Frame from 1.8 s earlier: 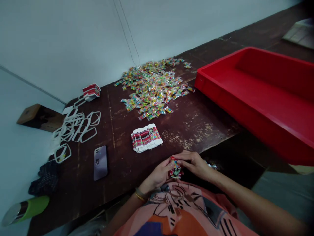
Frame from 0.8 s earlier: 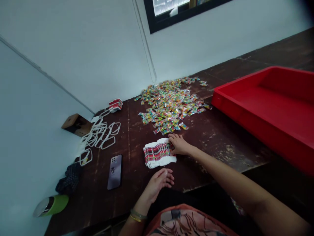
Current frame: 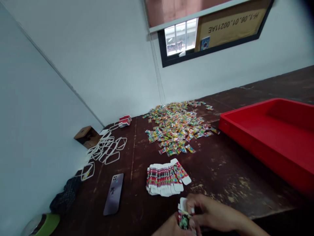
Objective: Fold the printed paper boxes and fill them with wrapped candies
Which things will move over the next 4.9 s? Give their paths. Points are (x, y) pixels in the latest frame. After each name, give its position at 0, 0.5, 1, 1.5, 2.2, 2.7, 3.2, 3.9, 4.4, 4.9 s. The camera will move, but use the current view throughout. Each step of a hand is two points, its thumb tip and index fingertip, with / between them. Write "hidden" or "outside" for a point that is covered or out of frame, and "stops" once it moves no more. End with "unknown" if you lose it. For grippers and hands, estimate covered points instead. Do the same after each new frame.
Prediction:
colorful printed paper box: (184, 220) outside outside outside outside outside (181, 218) (188, 222) (191, 218) (188, 221)
wrapped candy: (190, 149) (190, 149) (190, 149) (190, 149) (190, 150) (208, 187) outside hidden hidden hidden
left hand: outside/(198, 231) outside/(185, 216) outside outside/(196, 220) outside/(188, 219) outside/(183, 227) (176, 220)/(173, 210) (190, 221)/(193, 211) (191, 219)/(196, 216) (189, 216)/(194, 210)
right hand: (190, 226)/(193, 223) (202, 223)/(198, 217) (201, 233)/(197, 232) (190, 229)/outside (190, 158)/(187, 158) (211, 207)/(204, 191) outside (190, 210)/(187, 214) (192, 216)/(189, 215) (190, 214)/(183, 206)

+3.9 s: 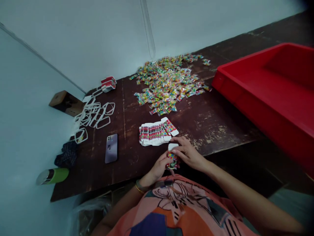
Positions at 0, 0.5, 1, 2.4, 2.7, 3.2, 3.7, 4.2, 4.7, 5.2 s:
colorful printed paper box: (170, 127) (170, 127) (170, 127) (172, 155) (172, 156) (182, 170) (177, 173) (174, 173) (161, 171) (163, 145)
wrapped candy: hidden hidden hidden hidden hidden hidden hidden hidden (172, 105) (189, 137)
left hand: (173, 158)/(176, 152) (175, 157)/(178, 155) (173, 155)/(177, 152) (177, 164)/(176, 159) (177, 157)/(173, 151) (176, 161)/(174, 159) (173, 164)/(177, 156) (170, 163)/(176, 159) (163, 173)/(164, 163) (166, 149)/(167, 144)
right hand: (174, 152)/(171, 155) (175, 155)/(173, 155) (174, 154)/(169, 150) (175, 162)/(176, 158) (179, 156)/(179, 153) (184, 165)/(180, 158) (176, 160)/(174, 167) (177, 171)/(169, 170) (172, 110)/(169, 107) (191, 137)/(191, 135)

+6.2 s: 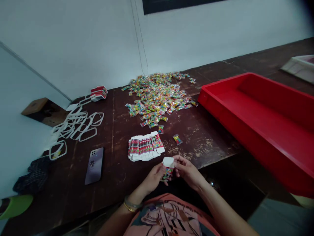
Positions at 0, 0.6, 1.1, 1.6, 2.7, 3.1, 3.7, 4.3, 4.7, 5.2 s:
colorful printed paper box: (167, 171) (172, 171) (167, 173) (205, 169) hidden hidden hidden hidden hidden hidden
colorful printed paper box: hidden hidden hidden hidden (160, 187) (160, 191) (167, 189) (168, 196) (167, 196) (152, 189)
wrapped candy: (177, 139) (177, 139) (177, 139) (177, 139) (177, 139) (177, 139) (177, 139) (177, 139) (177, 139) (173, 163)
left hand: (166, 166)/(172, 168) (171, 171)/(174, 162) (169, 174)/(173, 167) (173, 175)/(178, 170) (167, 190)/(168, 186) (169, 203)/(171, 195) (166, 187)/(162, 176) (166, 183)/(175, 180) (166, 187)/(171, 181) (151, 194)/(148, 188)
right hand: (174, 164)/(173, 161) (171, 169)/(168, 168) (171, 166)/(167, 166) (208, 163)/(203, 160) (160, 178)/(159, 174) (159, 189)/(160, 190) (171, 176)/(170, 178) (168, 180)/(167, 186) (172, 192)/(164, 189) (178, 170)/(174, 159)

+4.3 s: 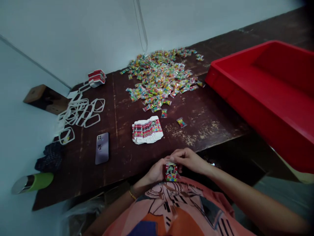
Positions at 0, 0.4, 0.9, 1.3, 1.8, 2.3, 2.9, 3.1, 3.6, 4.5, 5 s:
colorful printed paper box: (171, 172) (171, 173) (156, 167) (158, 148) (166, 158) (170, 158) (172, 160) (172, 161) (173, 162) hidden hidden
colorful printed paper box: hidden hidden hidden hidden hidden hidden hidden hidden hidden (156, 127) (151, 142)
wrapped candy: (182, 123) (182, 123) (177, 145) (170, 150) (171, 149) hidden hidden hidden hidden hidden hidden
left hand: (169, 162)/(178, 159) (169, 165)/(174, 161) (156, 171)/(152, 166) (155, 152)/(157, 149) (166, 168)/(165, 158) (171, 160)/(174, 154) (172, 156)/(177, 153) (171, 155)/(177, 155) (174, 161)/(178, 155) (155, 148)/(160, 146) (154, 150)/(158, 143)
right hand: (171, 159)/(171, 164) (176, 169)/(168, 167) (181, 151)/(178, 141) (174, 162)/(170, 154) (176, 149)/(175, 149) (177, 151)/(174, 149) (175, 152)/(172, 155) (176, 152)/(173, 156) (175, 153)/(171, 154) (163, 134)/(158, 129) (160, 149)/(155, 146)

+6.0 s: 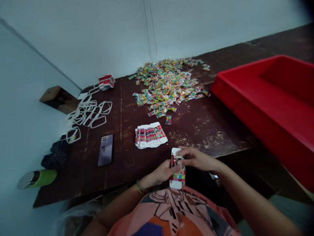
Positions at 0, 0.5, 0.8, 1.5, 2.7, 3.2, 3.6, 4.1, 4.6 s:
colorful printed paper box: (178, 170) (175, 174) (177, 178) (177, 179) (162, 181) (161, 161) (167, 161) (167, 163) (171, 159)
wrapped candy: (168, 120) (168, 120) (168, 120) (168, 120) (168, 120) (168, 137) (176, 162) hidden hidden
left hand: (180, 168)/(180, 170) (177, 172)/(171, 159) (176, 173)/(176, 169) (175, 170)/(183, 166) (161, 184)/(161, 173) (161, 163)/(164, 157) (170, 163)/(172, 154) (164, 156)/(172, 159) (171, 158)/(177, 156)
right hand: (178, 166)/(178, 168) (179, 170)/(177, 155) (184, 169)/(179, 169) (178, 167)/(175, 168) (173, 139)/(170, 131) (173, 150)/(167, 140) (181, 163)/(176, 160) (176, 156)/(173, 155) (176, 156)/(169, 153)

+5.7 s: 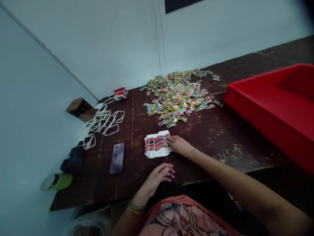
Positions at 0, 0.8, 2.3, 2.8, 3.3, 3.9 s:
colorful printed paper box: (166, 141) (183, 186) (185, 200) (162, 182) (174, 176) (187, 170)
wrapped candy: hidden hidden hidden hidden (198, 123) (191, 158)
left hand: (168, 168)/(173, 166) (193, 195)/(189, 194) (185, 198)/(187, 177) (172, 187)/(172, 181) unknown
right hand: (170, 147)/(167, 143) (188, 188)/(192, 188) (191, 193)/(184, 194) (201, 104)/(201, 100) (199, 126)/(197, 119) (191, 160)/(188, 155)

